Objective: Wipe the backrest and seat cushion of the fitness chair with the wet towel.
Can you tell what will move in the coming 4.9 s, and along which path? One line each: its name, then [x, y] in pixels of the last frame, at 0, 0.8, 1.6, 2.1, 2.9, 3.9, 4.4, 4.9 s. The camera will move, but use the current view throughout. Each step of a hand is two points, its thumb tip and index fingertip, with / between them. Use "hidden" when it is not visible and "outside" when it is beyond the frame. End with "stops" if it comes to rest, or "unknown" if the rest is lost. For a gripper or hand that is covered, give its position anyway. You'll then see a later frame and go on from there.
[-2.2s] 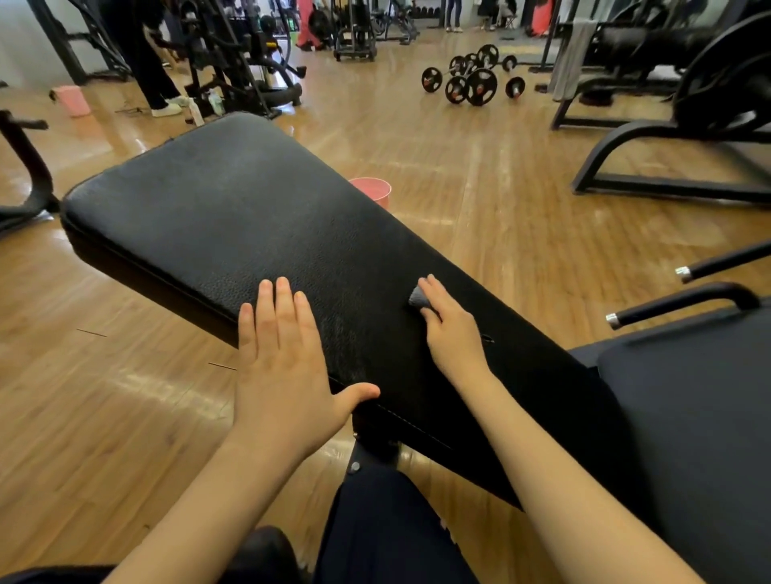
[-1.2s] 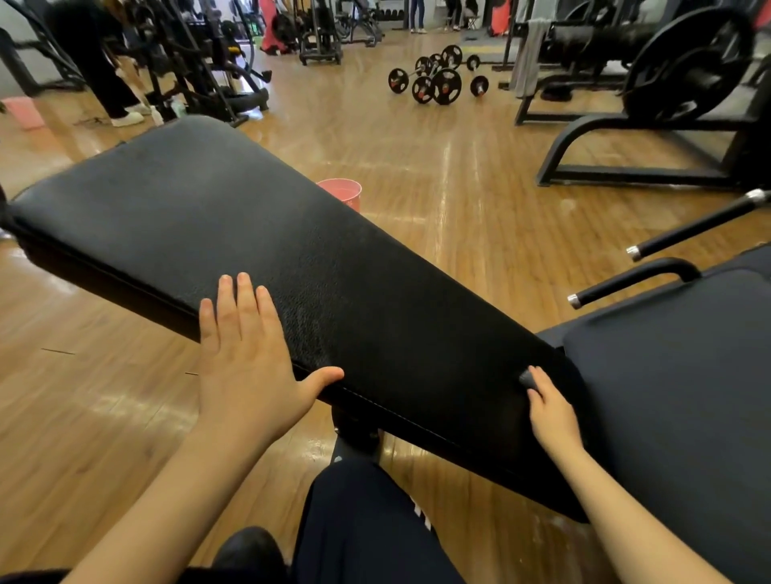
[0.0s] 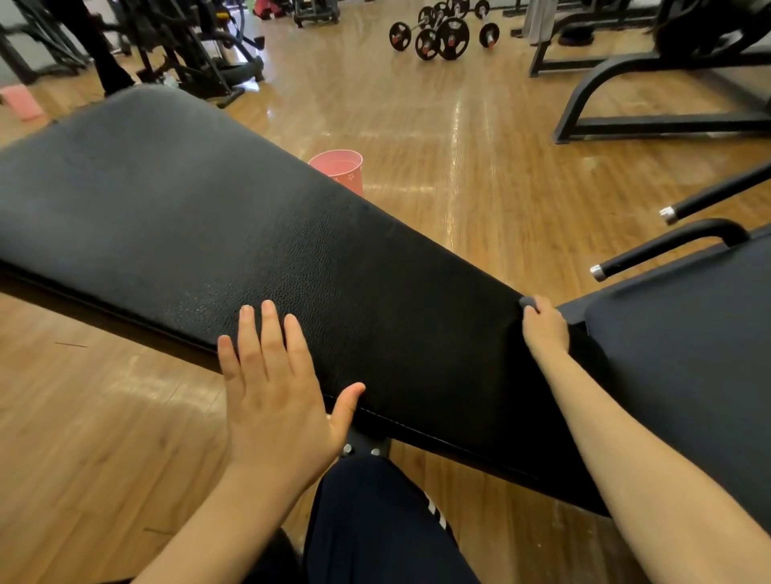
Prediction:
small gray towel: [528, 303] [570, 327] [586, 332] [503, 285] [333, 197] [390, 220] [272, 157] [186, 102]
left hand: [348, 374]/[272, 325] [345, 373]/[273, 319] [344, 370]/[272, 316] [347, 370]/[276, 317] [351, 372]/[284, 320] [301, 340]/[198, 284] [293, 338]/[202, 287] [307, 362]/[204, 287]
right hand: [531, 307]/[523, 301] [577, 334]/[573, 318] [591, 339]/[591, 325] [503, 289]/[498, 280] [330, 207]/[332, 195] [390, 228]/[384, 211] [281, 167]/[275, 136] [181, 110]/[185, 98]

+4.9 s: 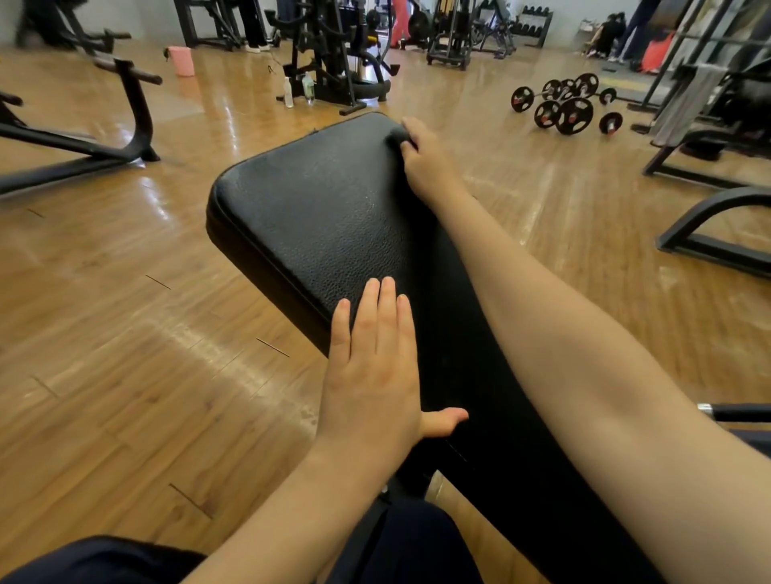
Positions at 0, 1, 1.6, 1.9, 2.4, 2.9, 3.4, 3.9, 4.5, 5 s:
small gray towel: [401, 137] [448, 173] [462, 183] [471, 197] [487, 219] [481, 206] [516, 255] [498, 234] [513, 254] [555, 306]
left hand: [454, 422]/[377, 312] [454, 426]/[379, 319] [457, 405]/[378, 324] [454, 404]/[378, 322] [454, 403]/[378, 320] [455, 405]/[379, 325] [447, 408]/[370, 331] [465, 381]/[398, 295] [454, 367]/[407, 297] [453, 367]/[406, 297]
right hand: [399, 144]/[397, 133] [442, 180]/[433, 165] [456, 191]/[449, 191] [472, 204]/[460, 206] [484, 221]/[474, 212] [476, 209]/[465, 212] [509, 256]/[496, 262] [486, 242]/[481, 233] [502, 262]/[496, 253] [545, 304]/[535, 303]

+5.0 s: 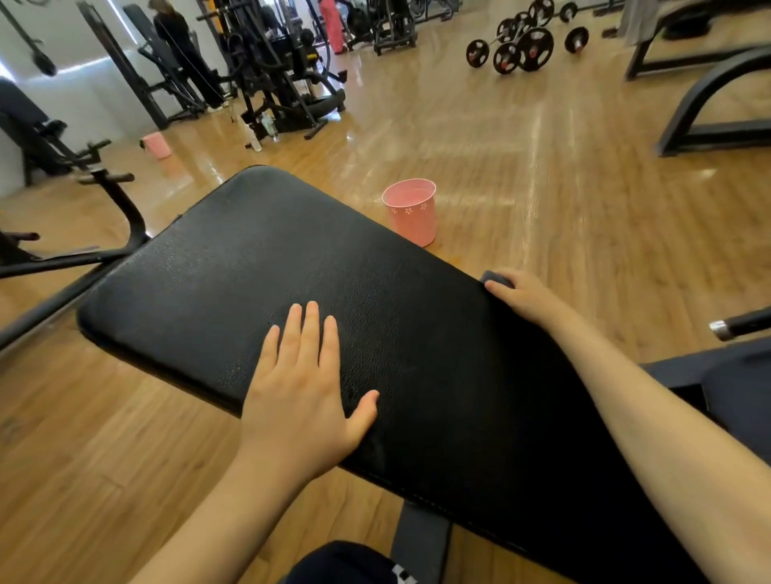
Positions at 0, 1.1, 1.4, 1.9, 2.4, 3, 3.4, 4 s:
small gray towel: [496, 281] [603, 340] [570, 324] [605, 340] [662, 373] [696, 395] [746, 438] outside
left hand: [367, 390]/[316, 333] [369, 385]/[317, 331] [441, 411]/[386, 347] [539, 499]/[496, 434] [536, 497]/[497, 430] [536, 495]/[497, 431] [532, 487]/[496, 424] [538, 491]/[496, 428]
right hand: [484, 282]/[477, 284] [596, 344]/[592, 338] [567, 328]/[558, 318] [608, 342]/[599, 347] [658, 370]/[650, 375] [694, 390]/[686, 400] [750, 438]/[749, 448] [770, 526]/[766, 534]

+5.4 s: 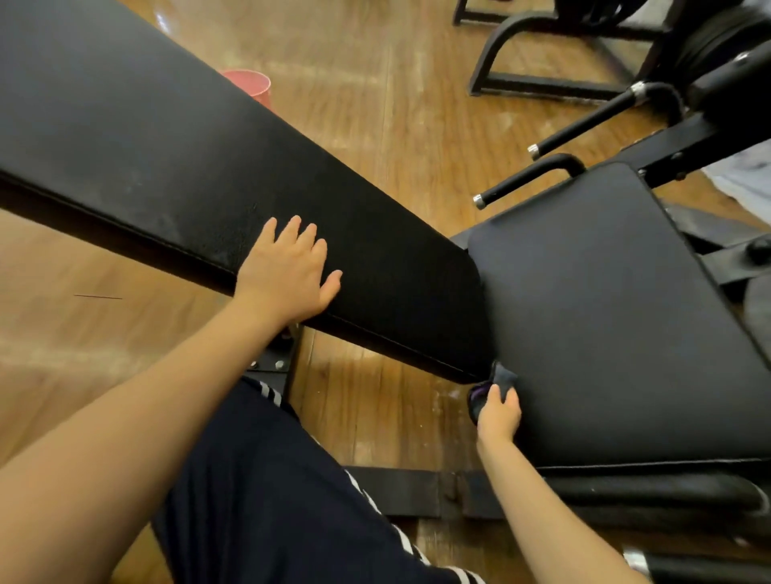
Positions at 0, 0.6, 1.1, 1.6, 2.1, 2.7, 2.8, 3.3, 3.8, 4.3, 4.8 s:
small gray towel: [495, 385] [457, 385] [405, 340] [363, 324] [420, 347] [369, 328] [377, 333] [443, 359] [370, 331] [254, 282] [267, 285]
left hand: [339, 267]/[320, 233] [299, 290]/[272, 255] [301, 291]/[276, 246] [306, 285]/[285, 229] [278, 307]/[266, 251] [288, 309]/[272, 245] [286, 308]/[272, 243] [289, 309]/[272, 244] [293, 303]/[281, 235] [218, 304]/[186, 228] [134, 293]/[68, 222]
right hand: [497, 388]/[509, 388] [454, 383]/[469, 381] [405, 360]/[408, 316] [363, 343]/[365, 295] [419, 365]/[422, 322] [370, 346]/[371, 302] [382, 352]/[383, 308] [444, 376]/[448, 333] [374, 349]/[372, 304] [263, 297]/[247, 245] [272, 306]/[258, 249]

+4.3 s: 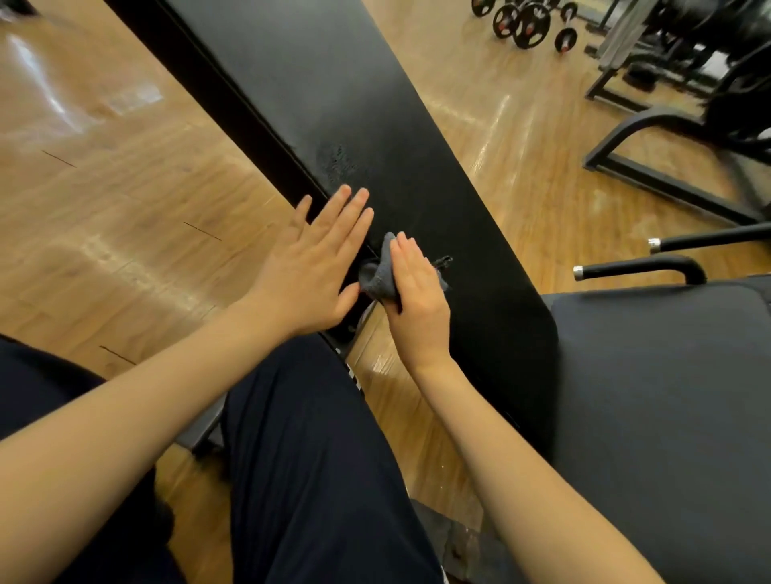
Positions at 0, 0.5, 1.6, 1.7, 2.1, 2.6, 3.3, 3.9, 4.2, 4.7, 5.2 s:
small gray towel: [385, 273] [395, 281] [351, 219] [333, 197] [379, 254] [305, 163] [282, 133] [225, 66] [239, 82] [278, 135] [230, 84]
left hand: [351, 281]/[359, 207] [302, 247]/[282, 171] [295, 235]/[286, 162] [292, 236]/[286, 162] [263, 214]/[249, 126] [249, 201]/[237, 117] [194, 154]/[202, 74] [156, 111]/[134, 6] [128, 102]/outside [141, 107]/[115, 7] [162, 133]/[147, 41]
right hand: [385, 289]/[396, 240] [388, 300]/[405, 247] [343, 241]/[353, 181] [323, 221]/[334, 160] [369, 277]/[381, 214] [297, 190]/[306, 120] [283, 169]/[281, 84] [228, 101]/[219, 10] [229, 104]/[229, 21] [278, 170]/[274, 82] [213, 115]/[230, 27]

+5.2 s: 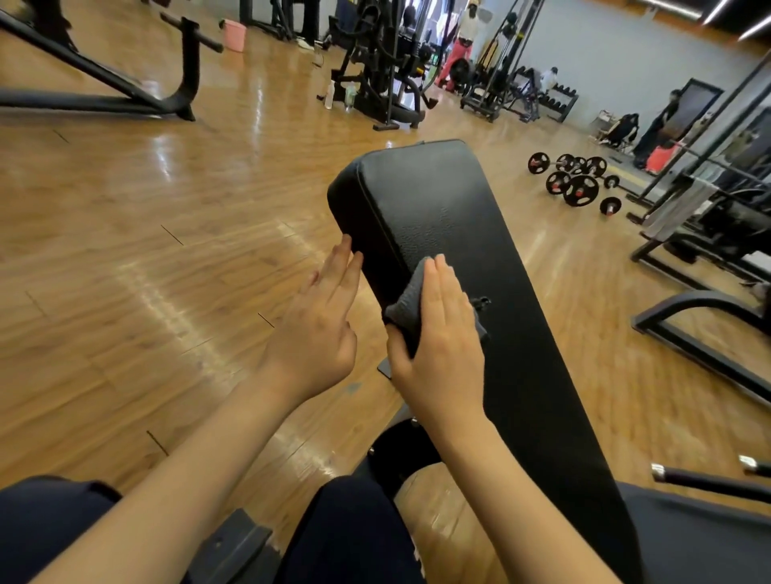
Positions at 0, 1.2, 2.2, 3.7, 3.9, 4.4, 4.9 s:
small gray towel: [417, 301] [380, 215] [357, 188] [527, 518] outside outside [537, 467]
left hand: [341, 323]/[354, 251] [319, 291]/[337, 231] [340, 295]/[332, 221] [486, 488]/[489, 416] [485, 512]/[492, 440] [494, 516]/[517, 443] [479, 516]/[529, 452]
right hand: [393, 320]/[431, 261] [364, 229]/[394, 174] [347, 200]/[360, 138] [501, 540]/[540, 477] outside/[565, 555] outside [526, 479]/[542, 434]

